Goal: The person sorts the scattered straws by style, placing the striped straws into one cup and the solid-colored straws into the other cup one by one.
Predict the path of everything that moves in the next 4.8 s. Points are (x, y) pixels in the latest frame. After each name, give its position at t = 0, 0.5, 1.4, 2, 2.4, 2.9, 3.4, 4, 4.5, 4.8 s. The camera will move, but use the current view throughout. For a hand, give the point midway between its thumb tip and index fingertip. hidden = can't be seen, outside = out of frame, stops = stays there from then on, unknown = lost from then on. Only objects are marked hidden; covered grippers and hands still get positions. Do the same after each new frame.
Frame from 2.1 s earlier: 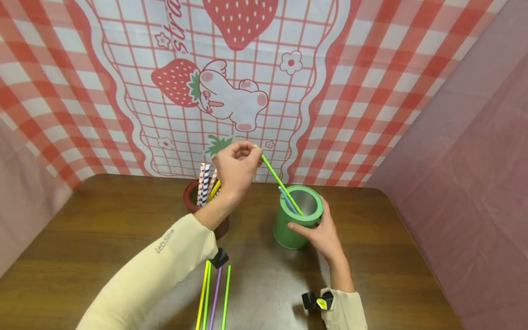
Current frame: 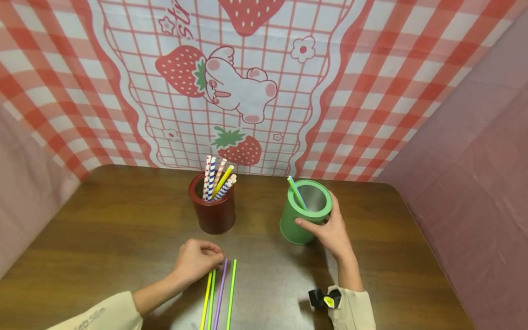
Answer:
yellow straw: (206, 300) (206, 296) (201, 297) (218, 277) (260, 234) (285, 190) (288, 177) (295, 190) (298, 196) (300, 197)
left hand: (229, 254) (220, 261) (219, 258) (234, 225) (262, 181) (272, 145) (275, 145) (289, 171) (296, 181) (294, 184)

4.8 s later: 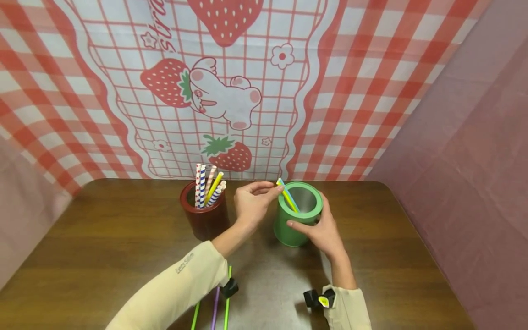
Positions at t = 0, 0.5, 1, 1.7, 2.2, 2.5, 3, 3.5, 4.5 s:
green straw: (196, 315) (196, 315) (193, 298) (188, 298) (188, 295) (203, 275) (252, 226) (270, 185) (284, 195)
left hand: (283, 187) (258, 218) (215, 255) (215, 255) (213, 248) (222, 222) (245, 180) (249, 155) (278, 182)

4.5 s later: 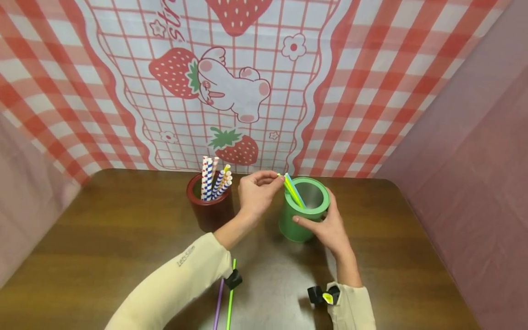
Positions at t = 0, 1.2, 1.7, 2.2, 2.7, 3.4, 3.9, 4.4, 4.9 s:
purple straw: (219, 303) (207, 304) (207, 289) (250, 234) (254, 185) (280, 178) (285, 185) (290, 189) (291, 192)
left hand: (286, 177) (228, 264) (234, 246) (244, 198) (233, 163) (268, 158) (278, 172) (287, 180) (286, 189)

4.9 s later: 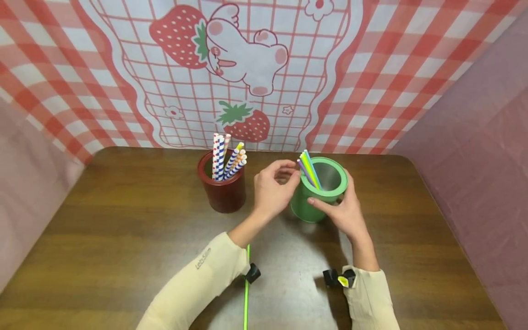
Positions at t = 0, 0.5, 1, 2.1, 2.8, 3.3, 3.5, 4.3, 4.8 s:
green straw: (247, 290) (247, 290) (248, 286) (244, 280) (303, 225) (327, 167) (322, 154) (319, 164) (318, 172)
left hand: (302, 172) (266, 231) (255, 243) (266, 234) (302, 191) (301, 140) (296, 131) (314, 141) (313, 150)

